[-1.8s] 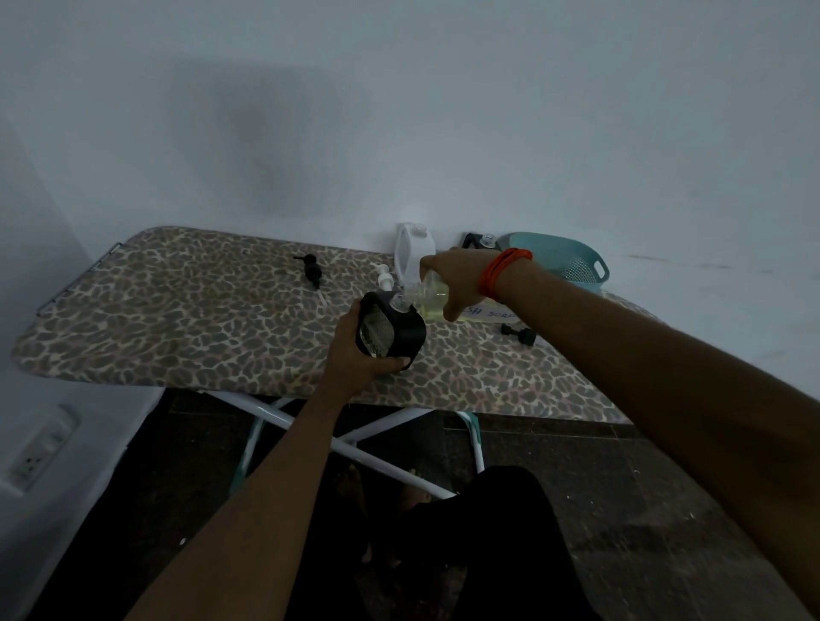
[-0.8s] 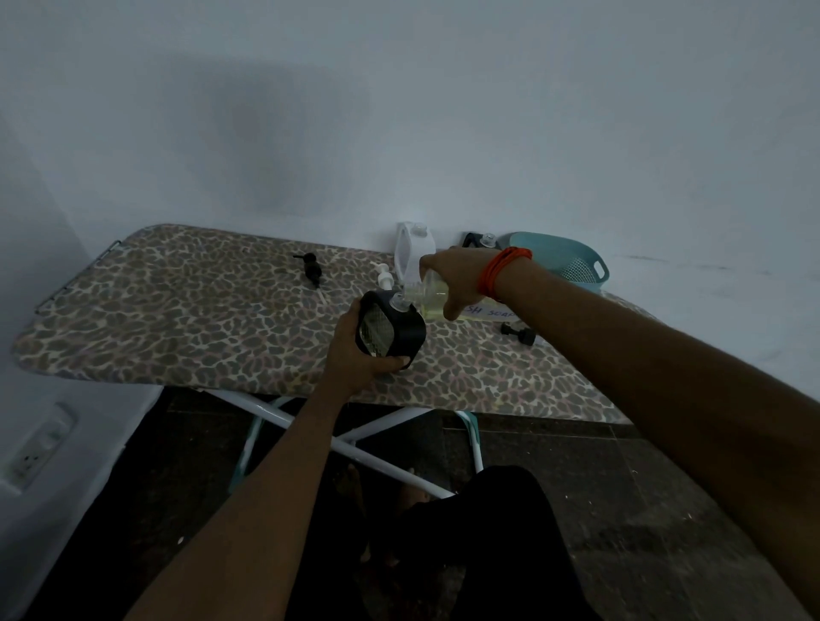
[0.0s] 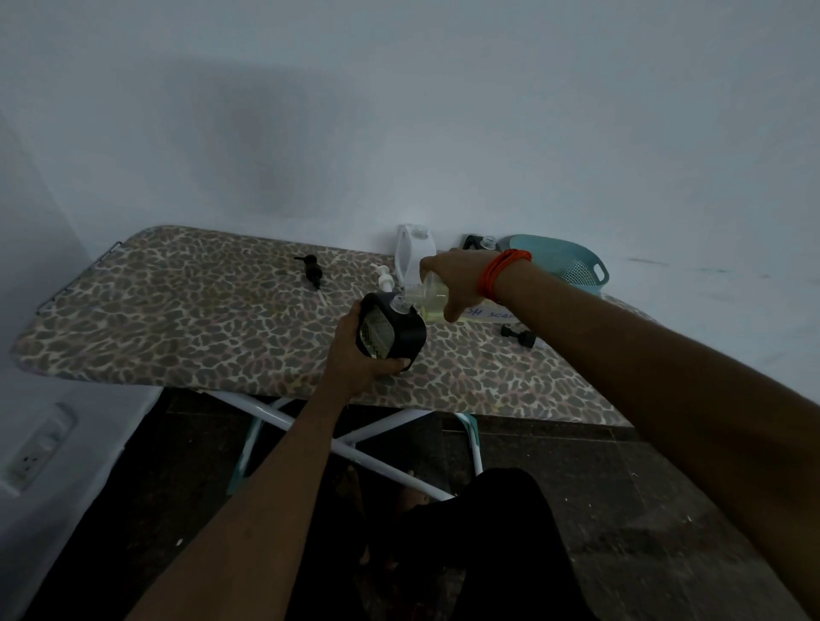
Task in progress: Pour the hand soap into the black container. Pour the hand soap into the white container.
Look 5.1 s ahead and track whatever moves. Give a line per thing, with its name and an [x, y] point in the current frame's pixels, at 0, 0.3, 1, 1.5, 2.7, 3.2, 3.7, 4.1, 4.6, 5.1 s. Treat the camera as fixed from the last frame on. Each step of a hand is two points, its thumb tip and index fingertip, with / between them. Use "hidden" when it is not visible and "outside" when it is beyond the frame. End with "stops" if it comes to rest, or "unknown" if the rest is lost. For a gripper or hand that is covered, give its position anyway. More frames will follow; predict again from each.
clear labeled soap bottle: [466, 303] [466, 304] [474, 309] [486, 319] stops
black square dispenser container: [391, 329] [392, 330] [390, 328] [389, 327] [395, 333] [371, 273] [353, 243] [342, 248] stops
left hand: [406, 360]/[366, 302] [403, 360]/[365, 302] [404, 359]/[367, 301] [411, 360]/[377, 300] [436, 356]/[359, 333] [396, 304]/[354, 262] [356, 273]/[340, 227] [341, 277]/[335, 234] [353, 235]/[307, 194] [450, 266]/[412, 256]
right hand: [448, 320]/[425, 276] [446, 320]/[426, 276] [444, 306]/[429, 262] [482, 313]/[483, 279] [488, 320]/[488, 285] [487, 317]/[487, 282] stops

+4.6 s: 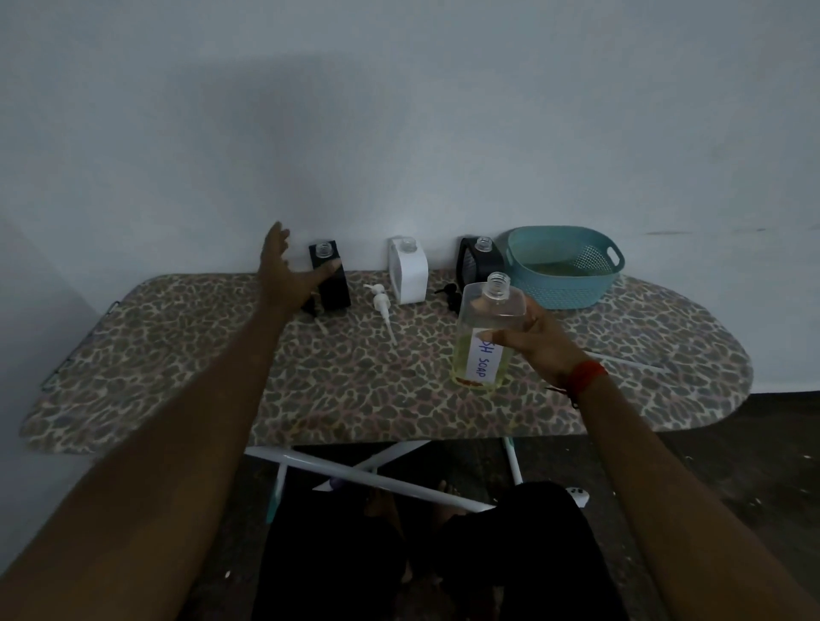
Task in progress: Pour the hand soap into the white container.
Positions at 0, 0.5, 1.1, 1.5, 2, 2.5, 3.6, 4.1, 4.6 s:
clear labeled soap bottle: [488, 334] [489, 334] [489, 333] [486, 336] [481, 338] [462, 333] [455, 320] [456, 316] [455, 310]
white square dispenser container: [407, 270] [408, 262] [397, 292] [386, 369] [380, 372] [387, 352] [374, 348] [382, 349] [382, 350]
left hand: [333, 264]/[281, 228] [443, 278]/[402, 271] [379, 296]/[372, 274] [356, 368]/[367, 324] [411, 410]/[360, 353] [405, 393]/[367, 332] [391, 374]/[359, 328] [394, 383]/[360, 328] [396, 384]/[368, 330]
right hand: [484, 335]/[481, 293] [484, 335]/[485, 292] [485, 334]/[485, 291] [482, 331]/[480, 291] [463, 334]/[470, 293] [437, 331]/[451, 292] [437, 336]/[417, 288] [444, 340]/[420, 293] [446, 336]/[418, 292]

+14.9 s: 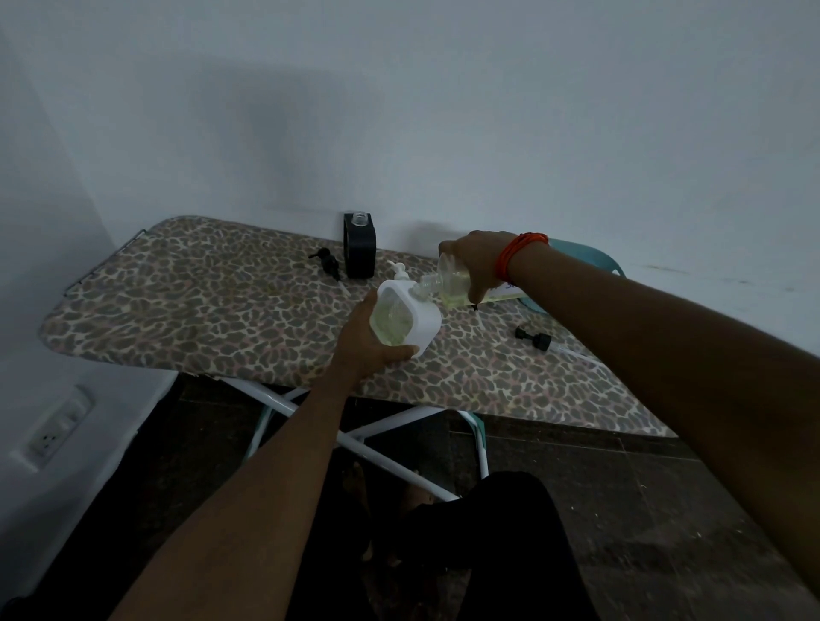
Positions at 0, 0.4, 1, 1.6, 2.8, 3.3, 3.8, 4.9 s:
clear labeled soap bottle: [470, 278] [470, 277] [470, 277] [469, 277] [469, 277] [472, 279] [486, 299] [523, 317]
left hand: [420, 347]/[386, 299] [419, 348]/[387, 297] [419, 348]/[387, 298] [420, 348]/[385, 299] [419, 349]/[388, 297] [418, 347]/[390, 297] [417, 346]/[386, 291] [453, 341]/[379, 318]
right hand: [474, 303]/[447, 262] [475, 303]/[446, 260] [471, 302]/[446, 258] [472, 303]/[446, 259] [473, 303]/[447, 261] [474, 304]/[447, 263] [464, 306]/[458, 262] [515, 317]/[532, 285]

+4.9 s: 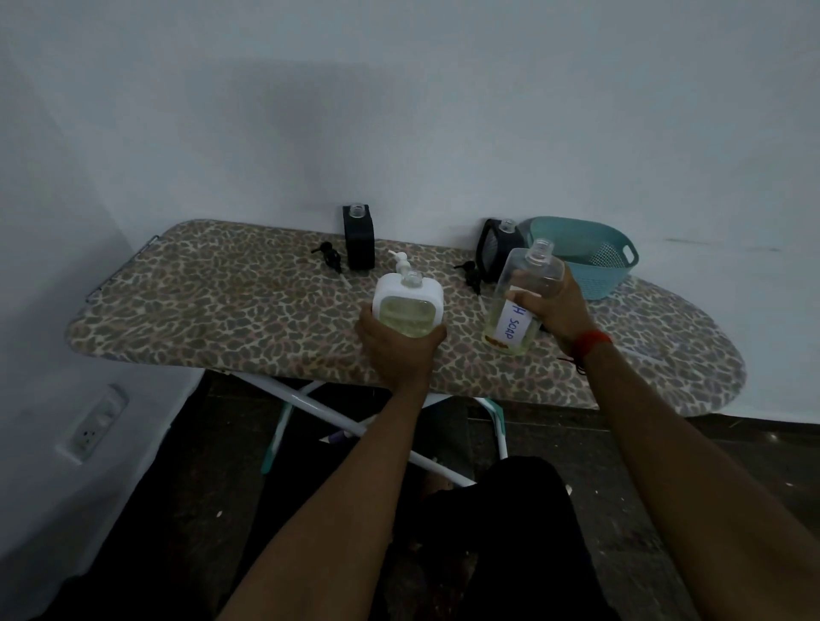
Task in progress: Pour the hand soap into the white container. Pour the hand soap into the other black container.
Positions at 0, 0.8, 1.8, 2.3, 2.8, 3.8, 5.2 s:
clear labeled soap bottle: [523, 300] [523, 300] [525, 300] [523, 300] [524, 298] [525, 300] [494, 281]
white square dispenser container: [409, 305] [438, 233] [427, 240] stops
black square dispenser container: [497, 248] [497, 248] [497, 248] [508, 242] [500, 215] [429, 313] [419, 302]
left hand: [451, 327]/[377, 308] [449, 261]/[424, 223] [456, 199]/[431, 170] [541, 247]/[503, 236] [513, 207]/[494, 205] [415, 311]/[385, 284] [431, 336]/[395, 286]
right hand: [514, 299]/[531, 266] [515, 303]/[531, 269] [517, 305]/[532, 268] [517, 305]/[531, 269] [514, 304]/[530, 267] [513, 302]/[530, 269] [475, 289]/[480, 248]

